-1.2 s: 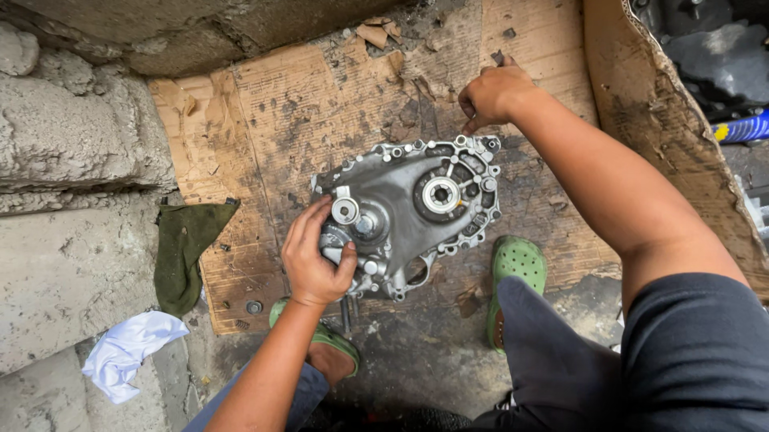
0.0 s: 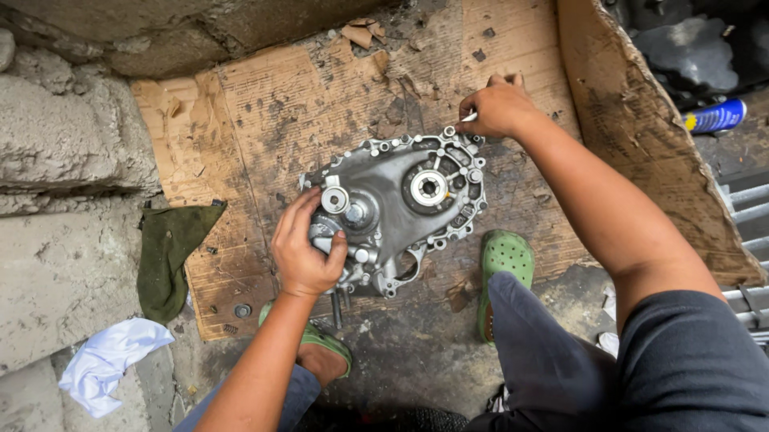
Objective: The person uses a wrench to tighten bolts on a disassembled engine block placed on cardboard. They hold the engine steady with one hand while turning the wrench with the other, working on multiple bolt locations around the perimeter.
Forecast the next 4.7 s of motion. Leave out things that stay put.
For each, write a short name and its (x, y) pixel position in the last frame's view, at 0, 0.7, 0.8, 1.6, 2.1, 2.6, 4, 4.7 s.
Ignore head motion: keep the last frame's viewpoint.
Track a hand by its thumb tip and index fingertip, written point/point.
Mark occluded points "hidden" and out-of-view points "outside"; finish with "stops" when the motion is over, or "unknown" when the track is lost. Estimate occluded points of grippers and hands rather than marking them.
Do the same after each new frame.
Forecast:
silver combination wrench: (478, 113) (474, 115) (478, 121) (487, 124) (470, 108) (478, 150) (511, 122) (487, 126)
right hand: (458, 134)/(465, 122) (456, 134)/(476, 117) (452, 138)/(476, 124) (462, 114)/(462, 111) (451, 134)/(453, 124) (458, 141)/(470, 145) (515, 126)/(521, 122) (480, 132)/(494, 127)

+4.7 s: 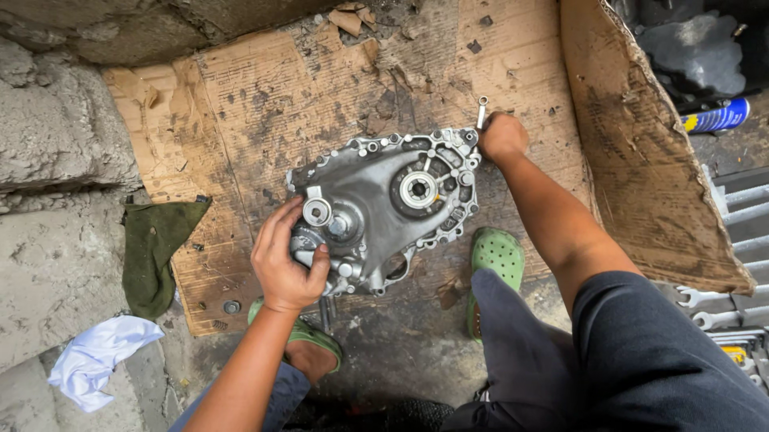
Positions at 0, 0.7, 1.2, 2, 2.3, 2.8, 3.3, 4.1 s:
silver combination wrench: (481, 124) (469, 123) (465, 102) (473, 118) (459, 94) (468, 106) (479, 124) (451, 97)
right hand: (473, 130)/(487, 124) (466, 126)/(471, 119) (452, 122)/(465, 103) (461, 123)/(463, 113) (451, 119)/(451, 110) (447, 123)/(459, 109) (464, 128)/(474, 118) (436, 123)/(443, 102)

